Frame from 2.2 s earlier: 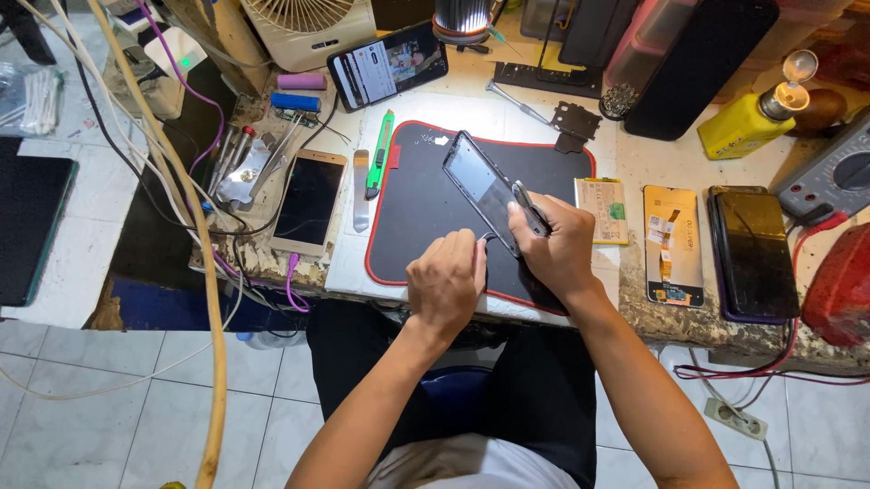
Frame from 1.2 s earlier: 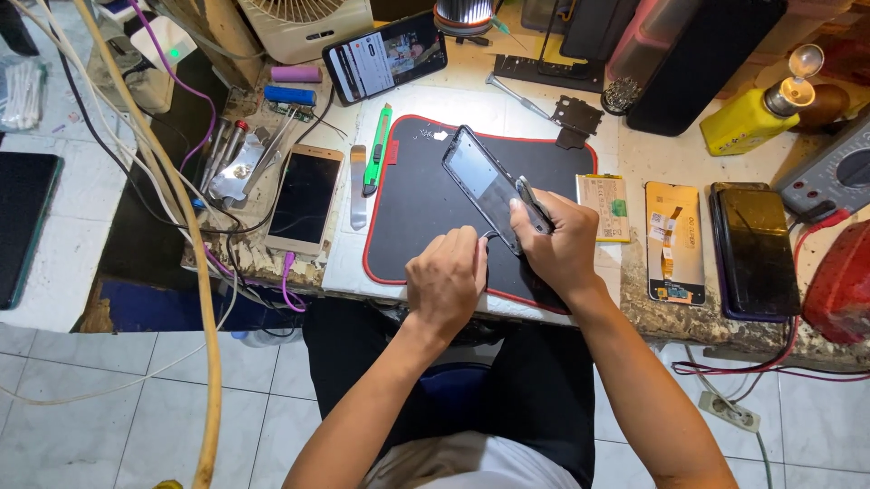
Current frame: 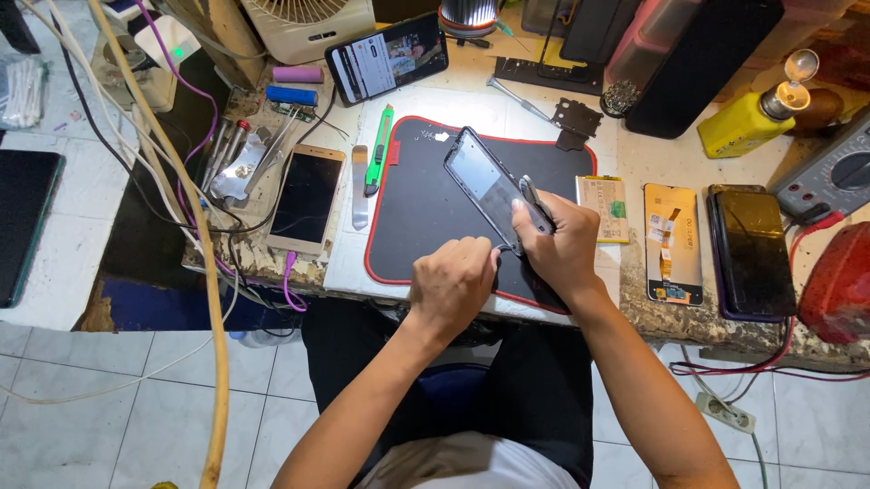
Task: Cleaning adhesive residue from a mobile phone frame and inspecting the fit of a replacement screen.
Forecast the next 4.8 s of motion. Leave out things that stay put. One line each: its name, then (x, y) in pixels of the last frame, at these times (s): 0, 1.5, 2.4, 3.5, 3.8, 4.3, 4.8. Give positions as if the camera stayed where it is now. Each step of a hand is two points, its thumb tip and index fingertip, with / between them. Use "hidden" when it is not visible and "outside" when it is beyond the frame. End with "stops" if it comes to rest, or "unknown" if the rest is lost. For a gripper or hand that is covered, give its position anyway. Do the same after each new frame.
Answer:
phone frame: (485, 187) (489, 188) (504, 179) stops
curved metal tweezers: (499, 249) (488, 232) (419, 195) stops
left hand: (490, 250)/(479, 271) (480, 230)/(463, 245) (472, 204)/(487, 195) (470, 212)/(495, 202) (470, 211)/(495, 202) (498, 247)/(515, 237) (493, 247)/(513, 239)
right hand: (518, 200)/(540, 238) (516, 203)/(522, 219) (530, 202)/(539, 234) (530, 199)/(538, 233) (532, 198)/(542, 233) (530, 200)/(540, 229) (531, 199)/(533, 219)

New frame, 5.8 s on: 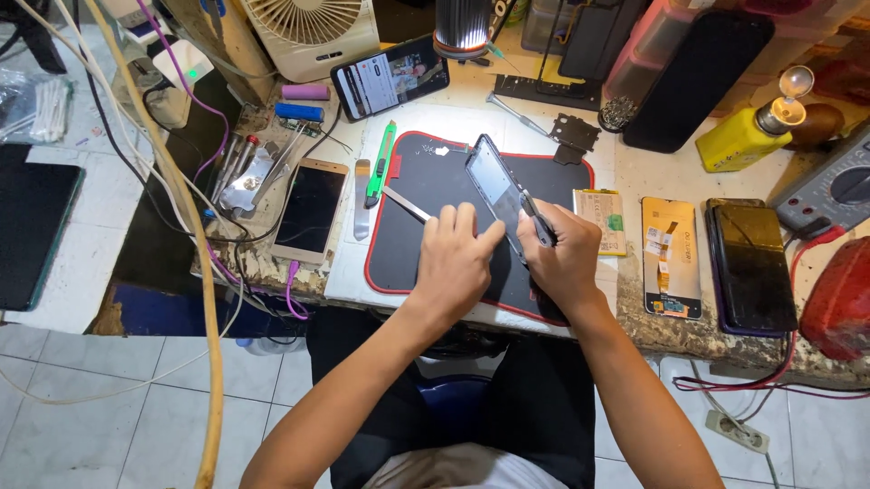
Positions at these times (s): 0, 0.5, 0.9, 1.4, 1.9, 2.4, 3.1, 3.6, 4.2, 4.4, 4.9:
left hand: (479, 238)/(497, 234) (498, 274)/(518, 264) (495, 265)/(516, 262) (493, 256)/(506, 252) (478, 246)/(496, 243) (471, 216)/(485, 216) (463, 206)/(475, 207) (484, 250)/(503, 246) (464, 214)/(485, 212) (478, 239)/(499, 236) (469, 240)/(489, 217)

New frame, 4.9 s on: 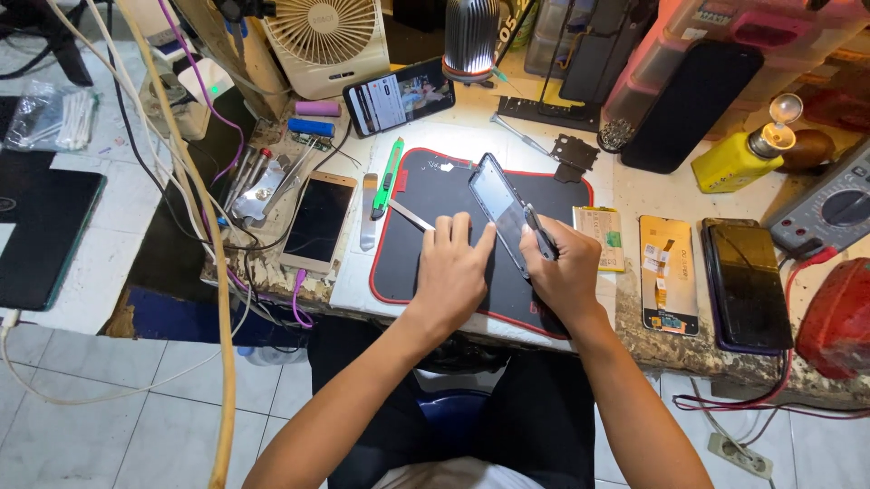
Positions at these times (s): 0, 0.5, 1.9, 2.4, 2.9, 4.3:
phone frame: (502, 209) (502, 209) (481, 254) (474, 240) (473, 233) (471, 243)
small cleaning brush: (540, 232) (541, 231) (482, 225) (467, 216) (509, 145) (456, 203)
left hand: (473, 253)/(492, 231) (484, 257)/(497, 234) (491, 197)/(525, 214) (481, 185)/(522, 203) (472, 186)/(515, 207) (477, 179)/(516, 208)
right hand: (530, 225)/(536, 261) (528, 224)/(536, 261) (486, 223)/(498, 214) (480, 207)/(500, 205) (520, 139)/(551, 148) (462, 216)/(471, 199)

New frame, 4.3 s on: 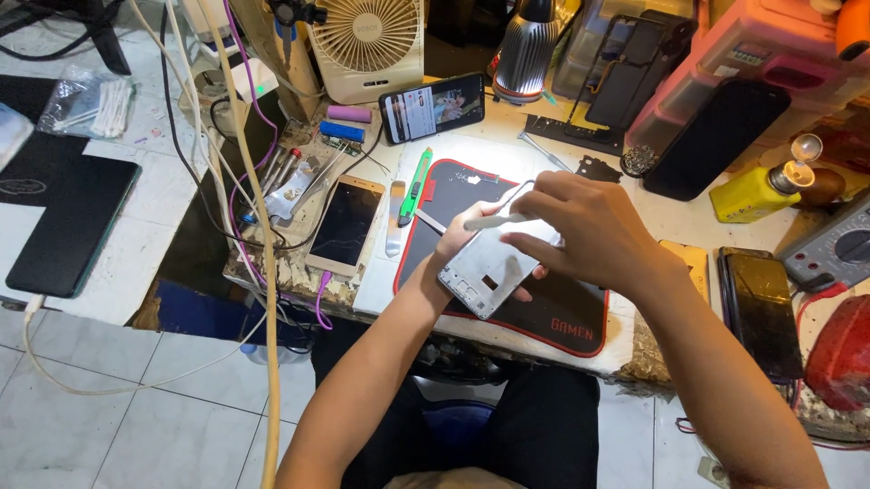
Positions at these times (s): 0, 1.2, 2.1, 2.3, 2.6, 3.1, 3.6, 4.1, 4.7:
phone frame: (500, 258) (501, 274) (508, 279) (504, 275) stops
small cleaning brush: (500, 220) (487, 231) (496, 230) (498, 226) (479, 227) (512, 222) (484, 220) (503, 222) (489, 213)
left hand: (511, 195)/(548, 227) (515, 200)/(554, 266) (499, 194)/(557, 268) (492, 193)/(556, 259) (487, 192)/(552, 247) (488, 189)/(553, 260) (504, 202)/(545, 252) (489, 191)/(555, 263) (509, 189)/(547, 269)
right hand: (506, 233)/(515, 217) (487, 240)/(501, 232) (499, 246)/(515, 245) (498, 241)/(512, 240) (478, 247)/(508, 244) (511, 236)/(510, 234) (477, 242)/(512, 239) (499, 236)/(513, 239) (486, 242)/(510, 239)

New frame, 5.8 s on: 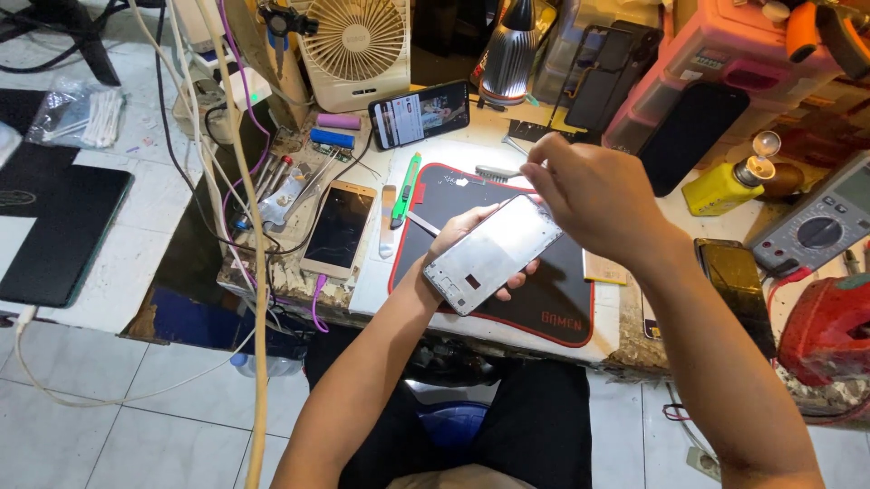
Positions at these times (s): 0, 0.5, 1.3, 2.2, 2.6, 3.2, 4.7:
small cleaning brush: (508, 173) (564, 166) (514, 202) (534, 157) (516, 179) (501, 197) (545, 144)
left hand: (504, 202)/(542, 248) (516, 209)/(548, 261) (504, 216)/(538, 268) (501, 214)/(537, 263) (503, 215)/(541, 258) (500, 216)/(536, 261) (507, 208)/(544, 255)
right hand: (529, 168)/(538, 171) (580, 165)/(601, 171) (527, 210)/(525, 204) (534, 170)/(530, 177) (510, 192)/(523, 191) (498, 209)/(491, 200) (538, 152)/(538, 175)

